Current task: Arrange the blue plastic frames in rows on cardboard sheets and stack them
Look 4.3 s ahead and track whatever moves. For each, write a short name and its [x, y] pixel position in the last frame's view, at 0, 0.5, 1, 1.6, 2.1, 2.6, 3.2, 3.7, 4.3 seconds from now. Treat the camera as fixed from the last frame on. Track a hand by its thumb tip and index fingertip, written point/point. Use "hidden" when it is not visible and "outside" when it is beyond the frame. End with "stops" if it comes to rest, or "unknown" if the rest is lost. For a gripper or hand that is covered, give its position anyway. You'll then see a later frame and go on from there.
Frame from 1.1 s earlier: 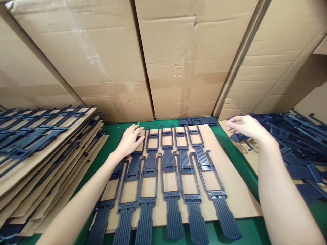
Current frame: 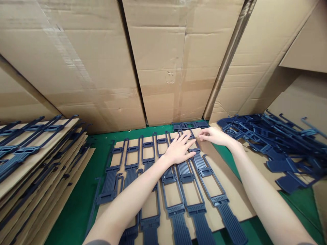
short blue plastic frame: [192, 125] [188, 127] [191, 116] [212, 148] [209, 148] stops
right hand: [200, 137]/[199, 140] [197, 127]/[193, 128] [198, 114]/[196, 115] [216, 143]/[214, 144] [213, 145]/[212, 142] [209, 149]/[208, 143] [208, 149]/[208, 140] [209, 150]/[208, 142] [216, 140]/[217, 135]

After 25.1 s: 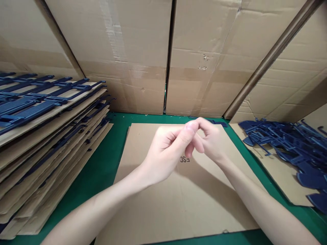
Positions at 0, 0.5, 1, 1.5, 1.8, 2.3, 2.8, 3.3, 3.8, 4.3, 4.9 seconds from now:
left hand: [201, 124]/[206, 156] [199, 129]/[199, 161] [201, 130]/[198, 164] [202, 133]/[203, 166] [202, 137]/[200, 166] [205, 141]/[188, 168] [208, 140]/[201, 172] [204, 136]/[204, 169] [205, 140]/[199, 165] [207, 143]/[199, 166] [214, 152]/[193, 165]

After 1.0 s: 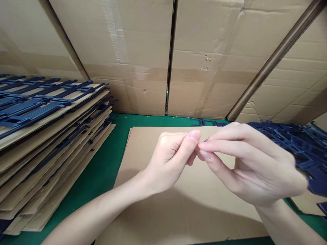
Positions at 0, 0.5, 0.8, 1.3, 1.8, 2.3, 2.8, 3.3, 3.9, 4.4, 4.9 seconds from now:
left hand: [200, 133]/[197, 167] [201, 135]/[202, 170] [202, 139]/[199, 169] [205, 143]/[187, 171] [208, 143]/[200, 176] [204, 139]/[203, 173] [204, 143]/[199, 168] [206, 146]/[198, 170] [214, 156]/[192, 168] [213, 155]/[194, 166] [206, 154]/[197, 168]
right hand: [209, 148]/[201, 154] [213, 142]/[205, 140] [212, 143]/[205, 146] [211, 149]/[212, 159] [215, 144]/[218, 165] [215, 153]/[234, 169] [212, 158]/[263, 204] [211, 164]/[260, 204] [207, 165]/[257, 201] [209, 165]/[257, 201] [212, 171]/[277, 231]

